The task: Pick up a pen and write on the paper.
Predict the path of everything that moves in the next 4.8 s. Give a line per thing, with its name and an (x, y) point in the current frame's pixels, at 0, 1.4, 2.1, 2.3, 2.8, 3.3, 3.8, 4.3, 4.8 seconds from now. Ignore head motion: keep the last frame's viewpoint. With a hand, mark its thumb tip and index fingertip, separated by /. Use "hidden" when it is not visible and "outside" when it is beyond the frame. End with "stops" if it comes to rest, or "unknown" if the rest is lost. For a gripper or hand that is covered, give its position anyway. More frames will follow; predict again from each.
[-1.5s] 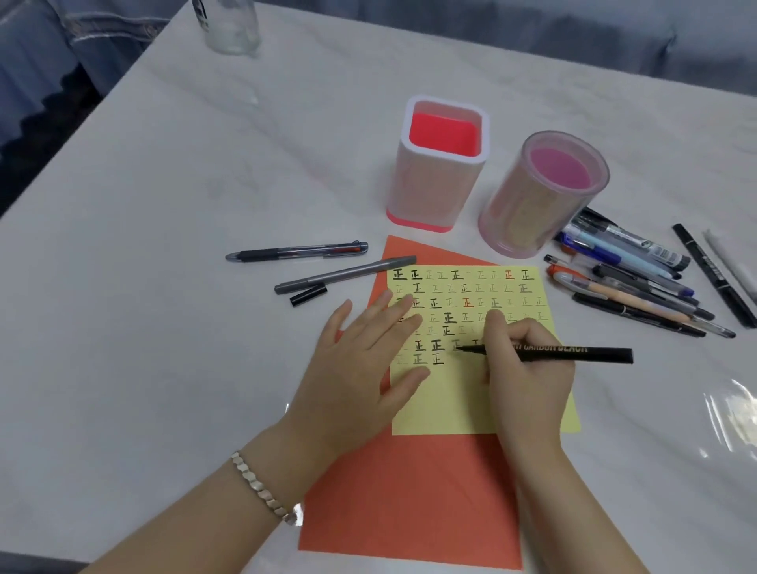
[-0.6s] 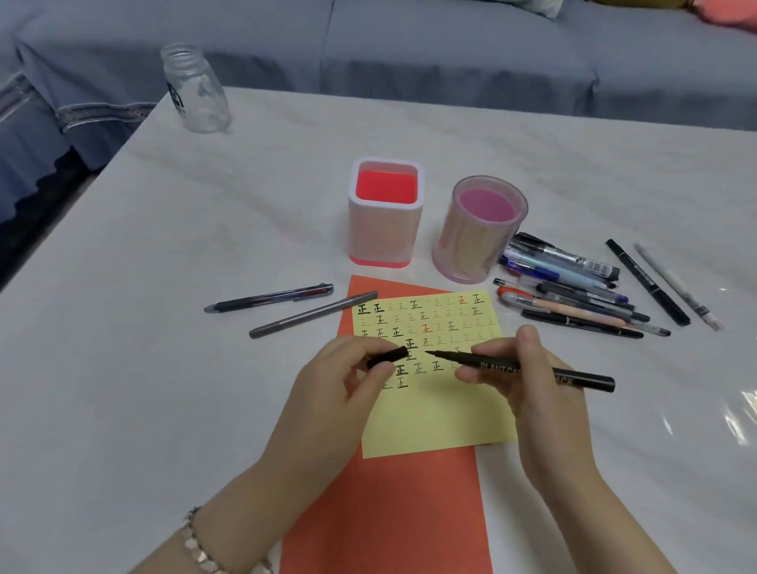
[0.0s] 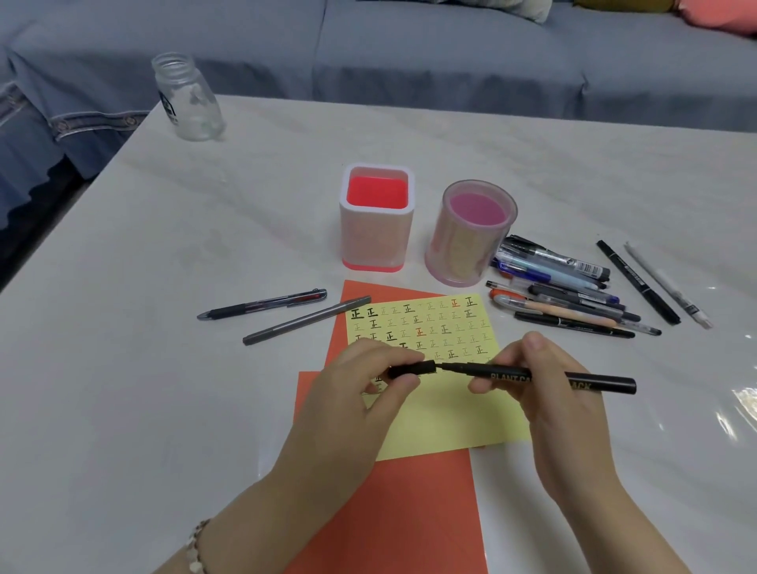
black brush pen with gold lettering: (536, 376) (355, 333) (320, 321) stops
short black pen cap: (412, 369) (314, 340) (275, 335) stops
peach fountain pen: (556, 311) (550, 306) (408, 364) (433, 339) (456, 378) (498, 391) (449, 403) (490, 350) (466, 367)
rounded translucent pen cap: (512, 302) (508, 299) (386, 372) (366, 366) (400, 403) (334, 372) (286, 350) stops
yellow paper with written characters: (428, 374) (428, 374) (428, 374) (428, 374) (428, 374) (428, 374) (419, 369) (412, 363) (412, 363)
left hand: (418, 374)/(441, 357) (322, 340)/(337, 334) (423, 359)/(444, 355) (412, 351)/(421, 343) (426, 386)/(422, 412) (325, 359)/(323, 369) (393, 417)/(381, 362) (401, 418)/(389, 358) (405, 422)/(390, 358)
right hand: (528, 334)/(488, 369) (535, 313)/(538, 305) (415, 367)/(411, 348) (443, 339)/(465, 348) (414, 360)/(448, 394) (466, 360)/(445, 360) (403, 424)/(408, 386) (439, 325)/(437, 352) (414, 341)/(431, 369)

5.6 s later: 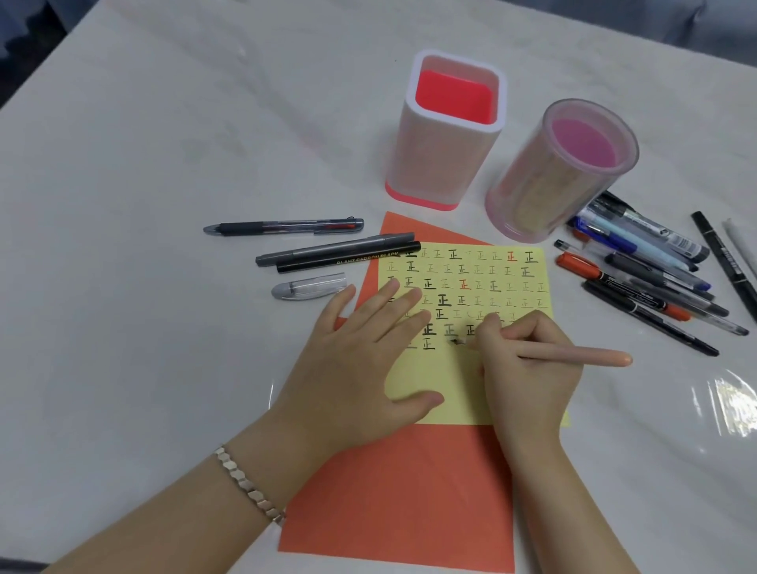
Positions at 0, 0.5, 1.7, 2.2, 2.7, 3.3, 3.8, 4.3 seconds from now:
peach fountain pen: (544, 352) (532, 342) (538, 349) (535, 350) (532, 351) (557, 353) (587, 375) outside
rounded translucent pen cap: (309, 288) (309, 288) (309, 288) (309, 288) (309, 288) (309, 288) (319, 288) (471, 331)
left hand: (446, 394)/(431, 315) (445, 394)/(431, 313) (446, 394)/(429, 313) (444, 394)/(428, 313) (445, 393)/(427, 312) (446, 393)/(426, 315) (319, 306)/(313, 281) (481, 337)/(514, 328)
right hand: (486, 315)/(500, 353) (480, 315)/(494, 350) (484, 326)/(501, 356) (482, 328)/(499, 357) (478, 331)/(498, 358) (493, 311)/(499, 341) (524, 318)/(512, 334) (713, 319)/(629, 354)

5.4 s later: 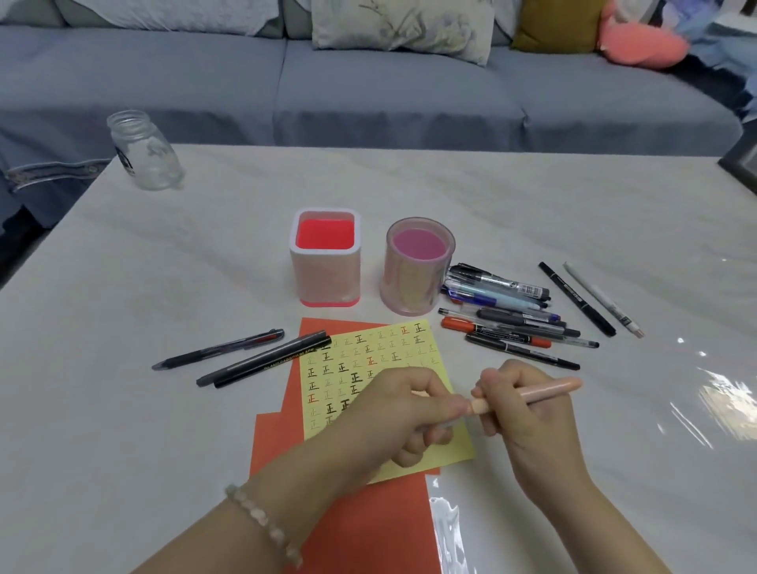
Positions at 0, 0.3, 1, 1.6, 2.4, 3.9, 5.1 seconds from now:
peach fountain pen: (511, 398) (484, 380) (271, 372) (261, 375) stops
rounded translucent pen cap: (454, 412) (439, 391) (318, 392) (221, 392) stops
silver and dark gray rollerball pen: (523, 322) (523, 322) (513, 326) (412, 386) (418, 407) (433, 386) (433, 390)
long dark gray pen cap: (496, 315) (496, 315) (490, 322) (372, 395) (334, 454) (259, 396) (259, 396)
left hand: (467, 400)/(446, 413) (468, 384)/(467, 393) (251, 400)/(254, 387) (391, 385)/(398, 352) (396, 430)/(397, 478) (367, 445)/(364, 390) (367, 444)/(362, 389)
right hand: (474, 376)/(483, 410) (465, 348)/(471, 396) (506, 322)/(500, 311) (373, 401)/(391, 375) (358, 395)/(401, 425) (387, 375)/(403, 401) (392, 383)/(405, 403)

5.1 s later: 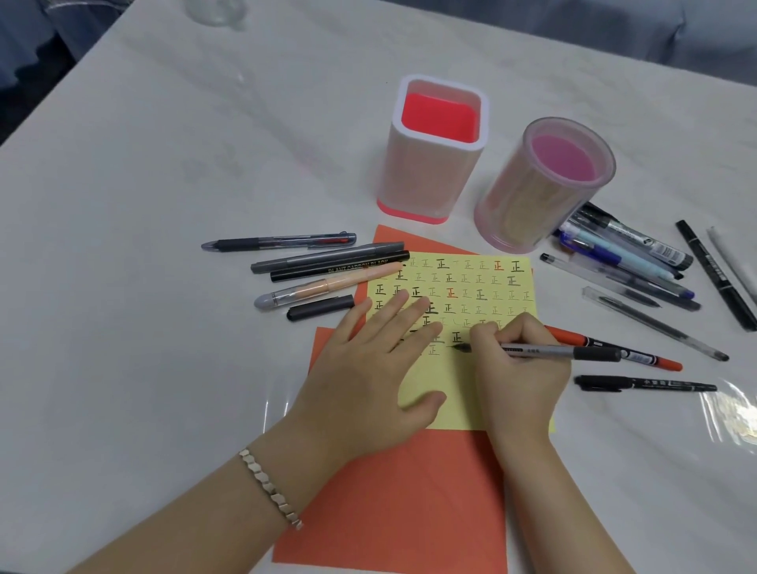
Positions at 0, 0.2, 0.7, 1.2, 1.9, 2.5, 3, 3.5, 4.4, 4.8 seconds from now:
silver and dark gray rollerball pen: (537, 350) (534, 349) (535, 352) (532, 351) (555, 357) (573, 375) (652, 381) (636, 399) (413, 309) (338, 273)
long dark gray pen cap: (321, 308) (321, 308) (321, 308) (321, 308) (321, 308) (339, 306) (442, 330) (510, 378) (386, 320) (317, 280)
clear gel pen with black grip: (655, 324) (655, 324) (655, 324) (655, 324) (655, 324) (655, 324) (655, 324) (655, 324) (622, 309) (603, 293)
small clear pen cap: (597, 296) (597, 296) (597, 296) (597, 296) (597, 296) (597, 296) (597, 296) (597, 296) (601, 298) (582, 286)
left hand: (441, 391)/(439, 326) (443, 391)/(441, 326) (441, 391)/(440, 326) (441, 391)/(440, 326) (441, 392)/(439, 329) (333, 315)/(334, 308) (452, 330)/(485, 330) (517, 380)/(545, 387) (397, 319)/(400, 314) (318, 292)/(318, 281)
right hand: (483, 329)/(499, 357) (480, 330)/(497, 358) (480, 334)/(498, 362) (478, 334)/(497, 360) (498, 332)/(515, 361) (495, 335)/(516, 361) outside/(570, 339) (664, 353)/(608, 406) (647, 311)/(630, 306) (620, 314)/(596, 295)

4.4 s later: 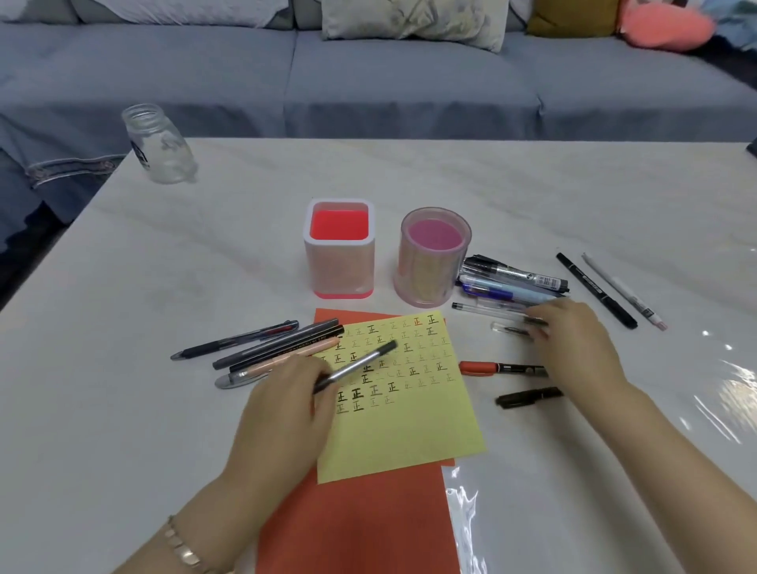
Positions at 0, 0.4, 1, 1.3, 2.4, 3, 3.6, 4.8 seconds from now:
silver and dark gray rollerball pen: (344, 370) (286, 354) (278, 360) stops
long dark gray pen cap: (322, 383) (268, 364) (239, 371) stops
clear gel pen with black grip: (526, 333) (501, 324) (407, 341) (441, 373) (408, 428) (481, 372) (449, 378) (450, 376)
small clear pen cap: (505, 328) (482, 322) hidden hidden hidden (270, 377) stops
yellow paper with written characters: (390, 393) (390, 393) (390, 393) (390, 393) (372, 393) stops
left hand: (333, 381)/(335, 377) (271, 374)/(271, 364) (362, 368)/(375, 379) (379, 392)/(397, 399) (291, 401)/(300, 370) (386, 440)/(371, 381) stops
right hand: (541, 330)/(530, 329) (515, 337)/(494, 326) (403, 364)/(411, 369) (381, 362)/(392, 385) (360, 461)/(367, 390) (414, 345)/(416, 376) (399, 369)/(409, 401) (400, 371)/(411, 398)

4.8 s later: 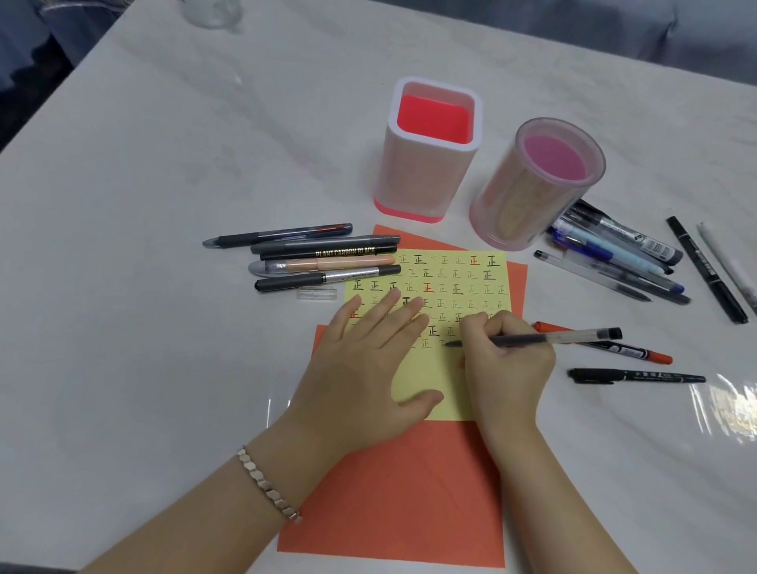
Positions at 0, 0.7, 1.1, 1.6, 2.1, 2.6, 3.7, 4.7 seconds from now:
clear gel pen with black grip: (535, 338) (532, 339) (539, 340) (574, 350) (611, 392) outside outside (369, 279)
small clear pen cap: (317, 295) (317, 295) (317, 295) (317, 295) (328, 314) (442, 344) (592, 381) hidden
red and black marker: (603, 343) (603, 343) (603, 343) (603, 343) (603, 343) (603, 343) (603, 343) (529, 342)
left hand: (442, 390)/(428, 317) (443, 390)/(428, 317) (442, 392)/(428, 318) (404, 347)/(410, 314) (328, 307)/(325, 316) (447, 345)/(468, 346) (568, 357)/(558, 385) (365, 321)/(360, 274)
right hand: (473, 320)/(478, 352) (471, 322)/(476, 356) (478, 327)/(486, 358) (500, 304)/(498, 350) (494, 331)/(509, 365) (697, 344)/(524, 338) (620, 310)/(619, 366) (499, 345)/(494, 325)

